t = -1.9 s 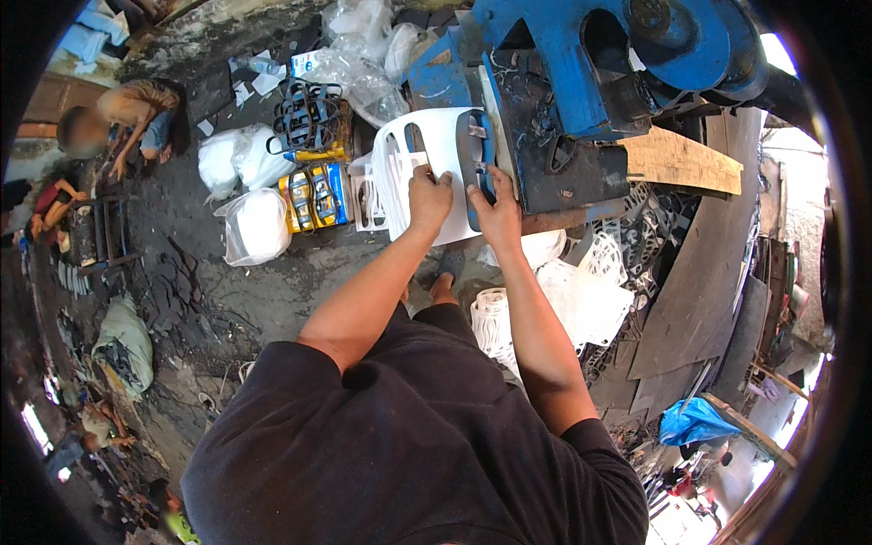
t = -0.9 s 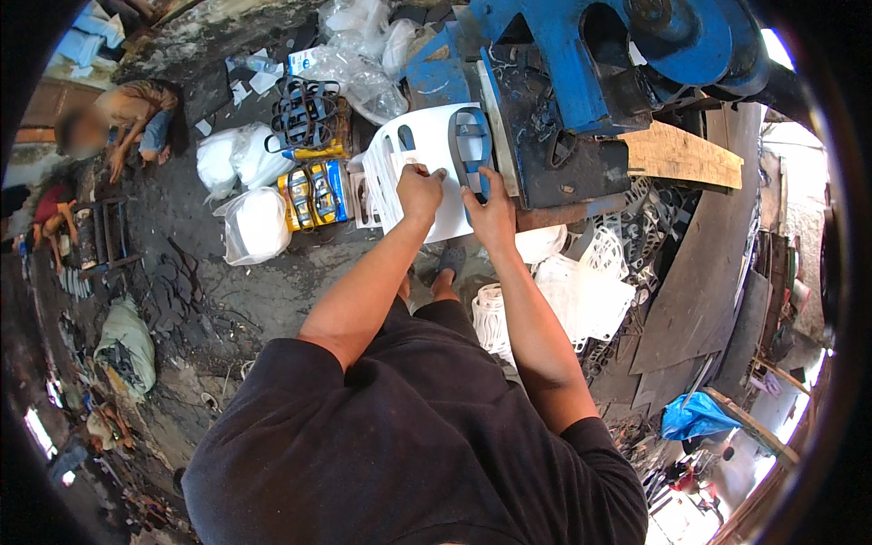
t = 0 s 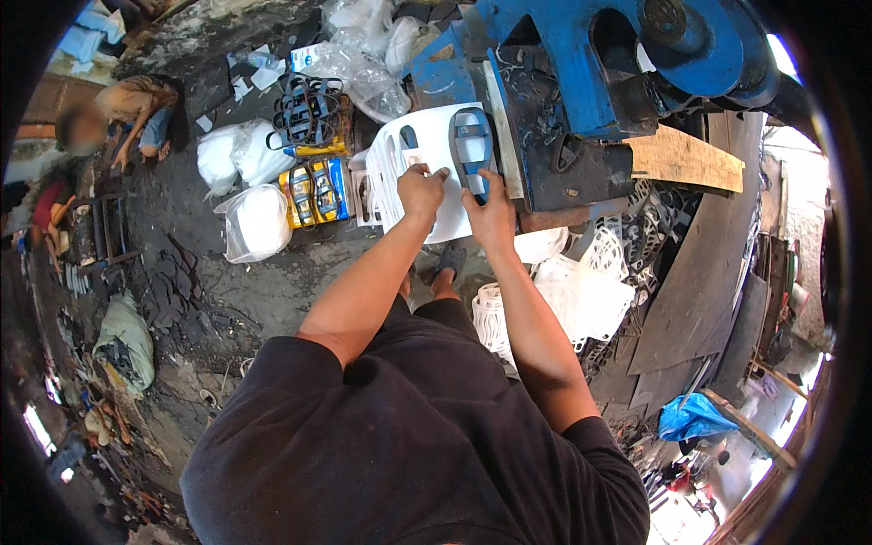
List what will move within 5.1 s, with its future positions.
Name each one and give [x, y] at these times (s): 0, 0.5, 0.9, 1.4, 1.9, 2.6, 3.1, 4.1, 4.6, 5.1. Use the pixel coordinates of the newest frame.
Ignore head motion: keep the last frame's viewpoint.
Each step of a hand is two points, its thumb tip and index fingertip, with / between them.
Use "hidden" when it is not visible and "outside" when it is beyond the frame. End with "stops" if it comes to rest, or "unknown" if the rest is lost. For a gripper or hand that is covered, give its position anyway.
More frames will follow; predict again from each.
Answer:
blue sole-shaped cutting die: [473, 157] [467, 155] [461, 155] [463, 170] stops
white foam sheets with cut-out holes: [425, 163] [427, 164] [430, 163] [438, 181] [435, 178] [435, 180] [434, 177] [432, 179] [434, 176] [438, 183]
left hand: [446, 171]/[432, 176] [443, 173]/[426, 168] [442, 173]/[432, 164] [429, 118]/[435, 105] [418, 139]/[432, 108] [415, 136]/[430, 107] [442, 119]/[439, 110] [436, 116]/[438, 111] [430, 100]/[426, 94] [432, 108]/[425, 99]
right hand: [469, 193]/[485, 171] [462, 193]/[481, 173] [458, 195]/[472, 179] [480, 231]/[480, 225] [439, 224]/[493, 233] [443, 222]/[496, 233] [460, 233]/[495, 208] [464, 233]/[485, 208] [489, 232]/[491, 230] [488, 235]/[478, 234]

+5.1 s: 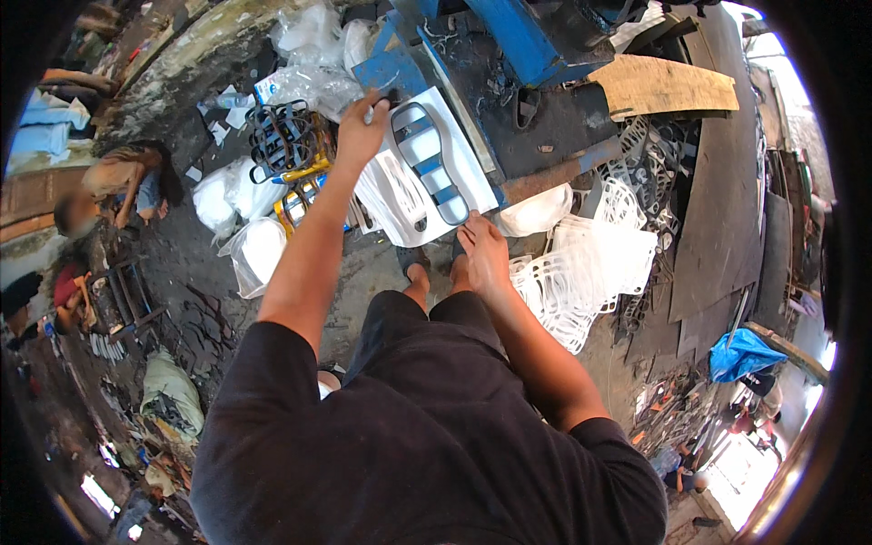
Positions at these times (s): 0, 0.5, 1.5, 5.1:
blue sole-shaped cutting die: [429, 163] [428, 164] [467, 134] hidden
white foam sheets with cut-out holes: [411, 176] [411, 176] [425, 155] [442, 115]
left hand: [384, 103]/[376, 96] [405, 154]/[388, 149] [447, 105]/[432, 107] [504, 197]/[481, 165]
right hand: [476, 215]/[468, 216] [469, 220]/[469, 213] [506, 186]/[503, 179] [575, 177]/[572, 176]

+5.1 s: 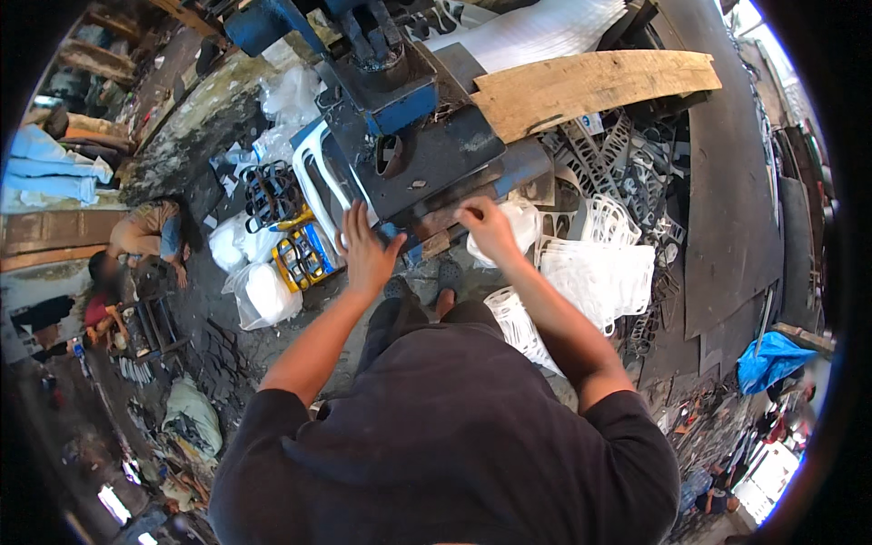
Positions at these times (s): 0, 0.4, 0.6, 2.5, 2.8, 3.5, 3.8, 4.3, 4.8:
blue sole-shaped cutting die: hidden [416, 212] [383, 226] hidden hidden [558, 256] [543, 247] [550, 199] [523, 94]
white foam sheets with cut-out holes: [327, 177] [338, 217] [367, 242] hidden [683, 236] [608, 252] stops
stack of white foam insoles: hidden hidden hidden hidden [548, 245] [579, 265] [555, 253] [570, 201] [510, 217]
left hand: [401, 232]/[371, 209] [400, 260]/[395, 246] [402, 253]/[379, 239] unknown
right hand: [453, 200]/[460, 199] [428, 211]/[426, 211] [418, 250]/[417, 243] unknown

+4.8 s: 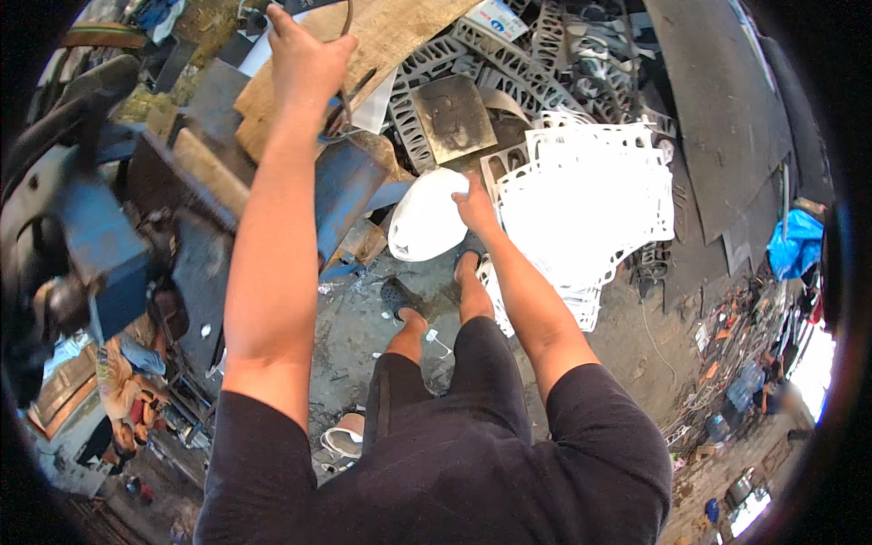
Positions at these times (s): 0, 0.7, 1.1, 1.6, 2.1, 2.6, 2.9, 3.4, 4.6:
blue sole-shaped cutting die: [341, 61] [317, 55] stops
clear plastic bag of insoles: [426, 225] [431, 218] [436, 223] [433, 219] [446, 192] stops
left hand: [351, 35]/[274, 12] [405, 234]/[376, 231] [395, 221]/[386, 219] [403, 244]/[382, 231] [413, 121]/[384, 85] [332, 41]/[287, 45] outside outside outside
right hand: [456, 196]/[469, 176] [455, 183]/[459, 162] [463, 187]/[472, 171] [465, 203]/[484, 182] [450, 154]/[456, 142] outside outside outside outside

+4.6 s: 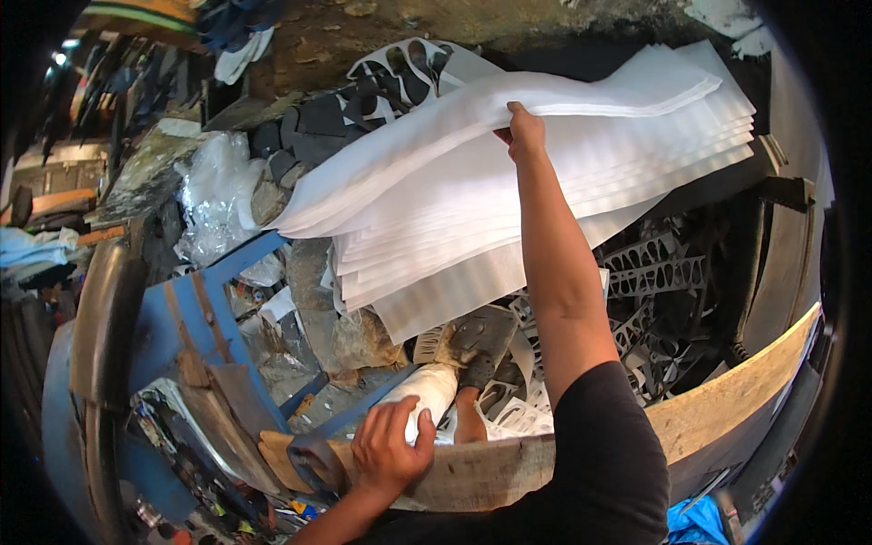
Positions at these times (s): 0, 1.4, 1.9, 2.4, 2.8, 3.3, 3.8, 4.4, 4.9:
bundle of long white foam sheets: [490, 116] hidden [539, 538] [538, 494] [528, 527] [574, 538] [471, 451] stops
single long white foam sheet: hidden hidden [541, 153] [541, 153] [541, 153] [541, 153] [541, 153] [513, 146] [491, 134]
left hand: [424, 414]/[415, 401] outside/[433, 533] [312, 506]/[309, 478] [328, 486]/[303, 458] [326, 471]/[284, 448] [394, 496]/[357, 487] [434, 438]/[414, 411] [450, 452]/[430, 422] [453, 455]/[433, 427]

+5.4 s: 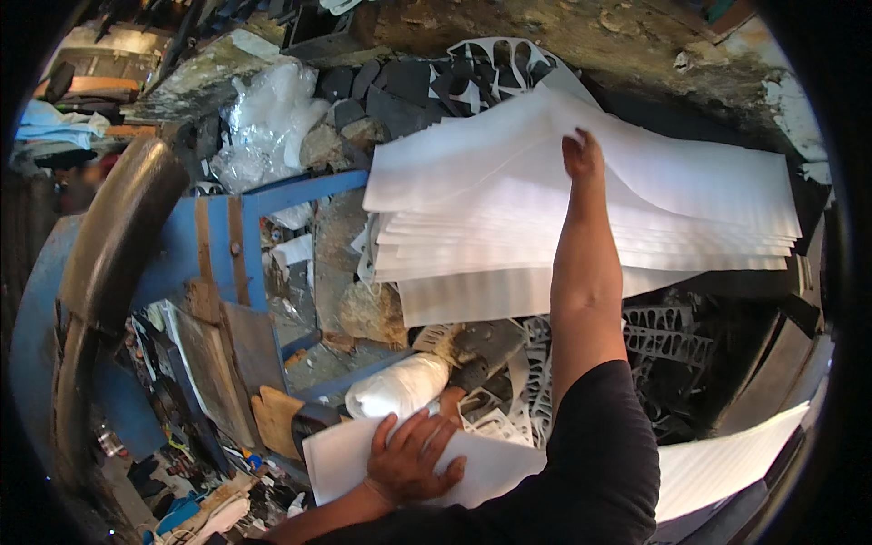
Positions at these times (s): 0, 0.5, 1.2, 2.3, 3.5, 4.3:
bundle of long white foam sheets: [518, 470] [518, 470] [518, 470] [537, 458] [579, 441] [588, 430]
single long white foam sheet: [572, 157] [744, 101] hidden [564, 489] [583, 474] [588, 473]
left hand: [462, 457]/[451, 425] [463, 450]/[450, 420] [226, 525]/[238, 503] [293, 472]/[304, 464] [344, 486]/[327, 458] [345, 471]/[316, 455]

